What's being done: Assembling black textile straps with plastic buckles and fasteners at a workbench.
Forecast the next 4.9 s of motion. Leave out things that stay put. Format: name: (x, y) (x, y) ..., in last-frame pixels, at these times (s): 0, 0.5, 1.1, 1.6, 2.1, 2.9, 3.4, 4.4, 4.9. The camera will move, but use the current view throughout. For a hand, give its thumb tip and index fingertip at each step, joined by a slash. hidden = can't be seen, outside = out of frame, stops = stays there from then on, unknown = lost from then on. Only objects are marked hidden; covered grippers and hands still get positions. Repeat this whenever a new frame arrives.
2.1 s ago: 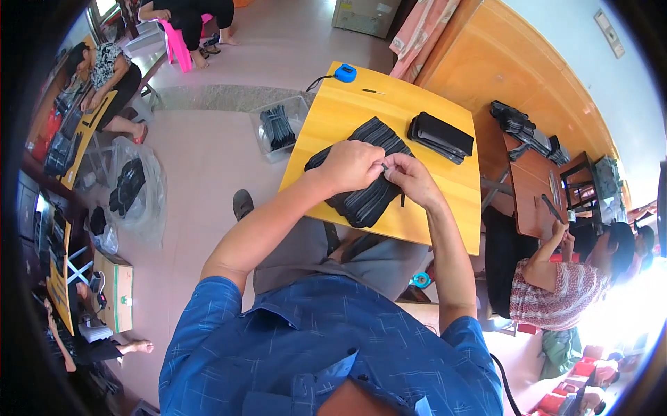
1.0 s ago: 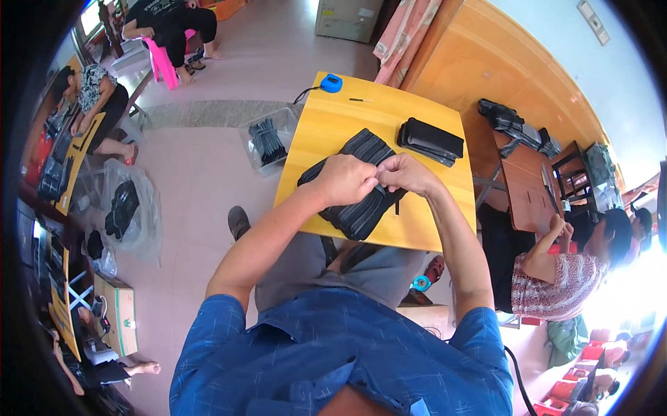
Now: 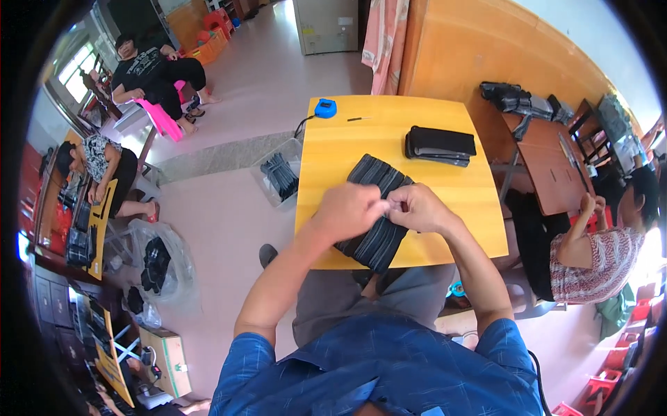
bundle of black textile straps: (371, 216) (362, 220) (366, 220) (371, 213) (369, 208) (369, 212) (369, 209) (372, 210) (358, 206)
small thin metal pick tool: (357, 119) (359, 119) (354, 122) (340, 220) (374, 215) (374, 218) (364, 214) (319, 191) hidden
long gray-black tie strip: hidden (363, 205) (363, 204) (367, 196) (368, 197) (362, 199) (364, 198) (362, 196) (360, 170)
left hand: (380, 201)/(368, 202) (351, 125)/(349, 119) (347, 130)/(345, 127) (336, 224)/(341, 218) (370, 217)/(368, 217) (371, 221)/(367, 220) (361, 217)/(360, 218) (333, 204)/(333, 203) (290, 227)/(303, 227)
right hand: (389, 216)/(392, 216) (384, 226)/(390, 222) (386, 224)/(391, 220) (387, 208)/(392, 204) (385, 213)/(393, 201) (387, 216)/(395, 213) (383, 213)/(389, 207) (382, 215)/(389, 207) (386, 190)/(394, 187)

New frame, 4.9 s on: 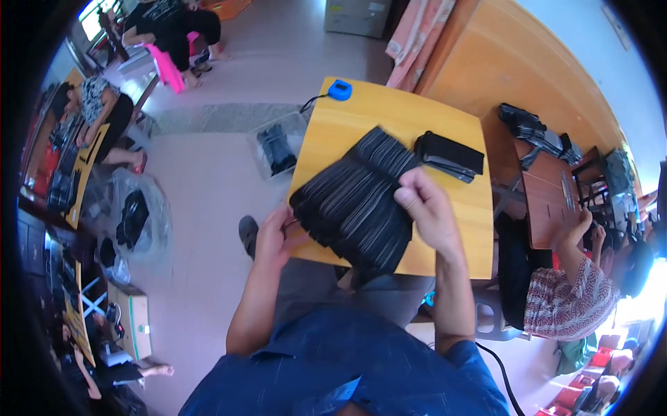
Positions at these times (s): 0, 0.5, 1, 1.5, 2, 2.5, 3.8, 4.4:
bundle of black textile straps: (360, 203) (337, 195) (351, 201) stops
small thin metal pick tool: hidden hidden hidden hidden hidden (297, 192) (334, 180) (342, 183)
long gray-black tie strip: (375, 170) (353, 185) (339, 195) (350, 194) (352, 191) (341, 188) stops
left hand: (282, 207)/(296, 209) (277, 186)/(297, 181) (325, 209)/(324, 218) (338, 211)/(334, 213) (341, 214)/(348, 219) (308, 200)/(308, 193) (330, 186)/(327, 185) (348, 190)/(338, 188)
right hand: (394, 194)/(402, 193) (372, 215)/(375, 208) (358, 231)/(362, 213) (367, 233)/(365, 222) (410, 206)/(409, 205) (374, 199)/(377, 192) (359, 180)/(360, 184) (356, 187)/(354, 186)

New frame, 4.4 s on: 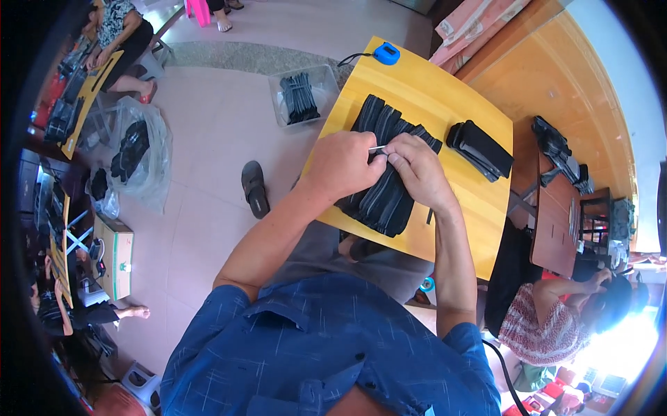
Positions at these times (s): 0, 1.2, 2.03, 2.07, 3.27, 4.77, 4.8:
bundle of black textile straps: (388, 168) (380, 169) (377, 176) (377, 175) (370, 165) (389, 186) (389, 186)
small thin metal pick tool: (375, 149) (335, 133) (362, 147) (363, 146) (374, 137) (414, 171) (413, 171)
long gray-black tie strip: (385, 153) (380, 157) (363, 160) (363, 159) (397, 136) (420, 182) (419, 182)
left hand: (381, 158)/(370, 153) (340, 142)/(340, 152) (377, 165)/(351, 163) (382, 166)/(350, 161) (382, 147)/(353, 151) (402, 171)/(404, 164) (402, 170)/(403, 164)
right hand: (391, 157)/(388, 155) (401, 157)/(401, 157) (382, 147)/(388, 146) (382, 147)/(387, 147) (420, 142)/(412, 146) (424, 170)/(424, 173) (424, 170)/(424, 173)

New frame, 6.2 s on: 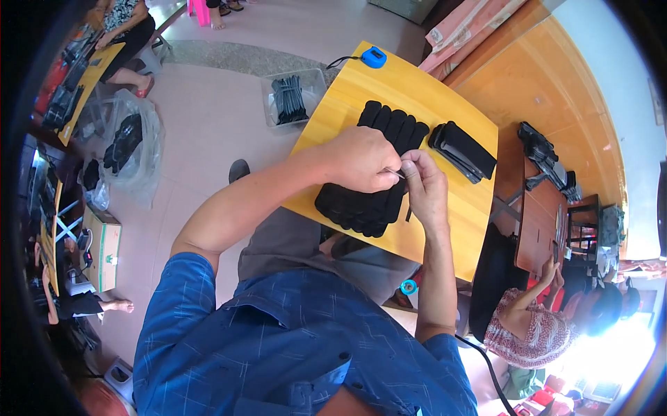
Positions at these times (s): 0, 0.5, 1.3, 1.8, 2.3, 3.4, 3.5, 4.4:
small thin metal pick tool: (396, 174) (396, 166) (395, 154) (374, 141) (379, 154) hidden hidden (385, 160)
long gray-black tie strip: (401, 179) (386, 156) (406, 189) (388, 155) (395, 169) (393, 164) (398, 175) (392, 172)
left hand: (393, 174)/(373, 168) (366, 140)/(338, 145) (402, 177)/(367, 160) (385, 180)/(356, 156) (378, 167)/(383, 154) (376, 170)/(371, 160) (379, 179)/(375, 160) (389, 169)/(366, 159)
right hand: (403, 161)/(402, 162) (403, 157)/(403, 161) (397, 160)/(400, 161) (388, 147)/(392, 154) (394, 150)/(394, 162) (390, 151)/(390, 160) (394, 153)/(393, 162) (395, 163)/(402, 171)

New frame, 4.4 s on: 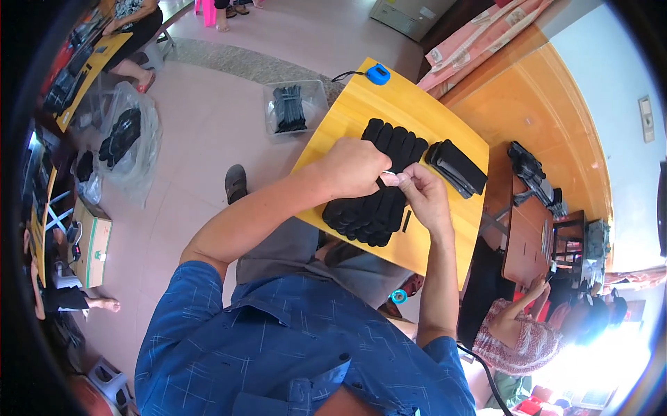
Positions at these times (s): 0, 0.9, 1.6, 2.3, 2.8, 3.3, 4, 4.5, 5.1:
bundle of black textile straps: (375, 184) (378, 185) (396, 190) (396, 204) (406, 203) (405, 204) (403, 203) (402, 205) (397, 206)
small thin metal pick tool: (389, 173) hidden hidden (372, 117) hidden hidden (380, 186) (372, 204) hidden
long gray-black tie strip: (394, 184) (374, 173) (344, 147) (390, 169) (363, 169) (335, 194) (387, 199) (383, 200) (363, 195)
left hand: (391, 181)/(370, 171) (367, 172)/(341, 179) (286, 108)/(283, 135) (379, 126)/(368, 147) (306, 128)/(296, 154) (275, 182)/(256, 196) (389, 210)/(366, 193) (376, 216)/(354, 212) (342, 198)/(323, 202)
right hand: (397, 176)/(402, 184) (402, 178)/(405, 188) (433, 199)/(431, 206) (411, 198)/(446, 172) (422, 211)/(434, 187) (406, 200)/(407, 187) (401, 192)/(404, 191) stops

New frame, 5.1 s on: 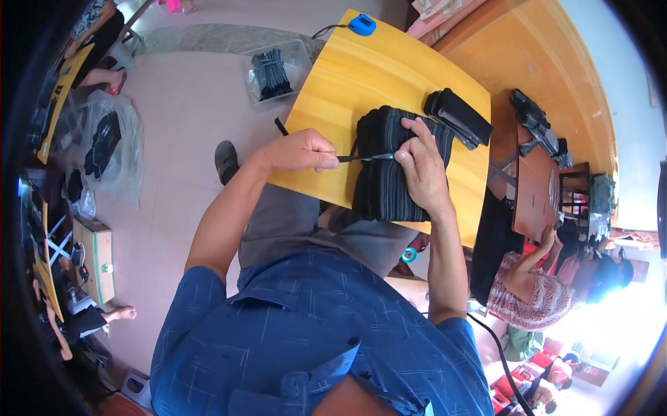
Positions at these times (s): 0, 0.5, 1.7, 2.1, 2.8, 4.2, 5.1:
small thin metal pick tool: hidden hidden hidden hidden (406, 168) (386, 165) hidden
long gray-black tie strip: (360, 158) (382, 163) (381, 205) (378, 194) (379, 213) (345, 237) (345, 233)
left hand: (337, 164)/(316, 171) (372, 177)/(355, 188) (415, 166)/(395, 174) (394, 165)/(368, 170) (399, 191)/(370, 187) (394, 181)/(365, 179) (399, 159)/(385, 175)
right hand: (399, 152)/(404, 153) (400, 160)/(407, 158) (399, 120)/(407, 101) (404, 118)/(409, 106) (399, 136)/(391, 129) (412, 133)/(405, 124) (402, 169)/(410, 157)

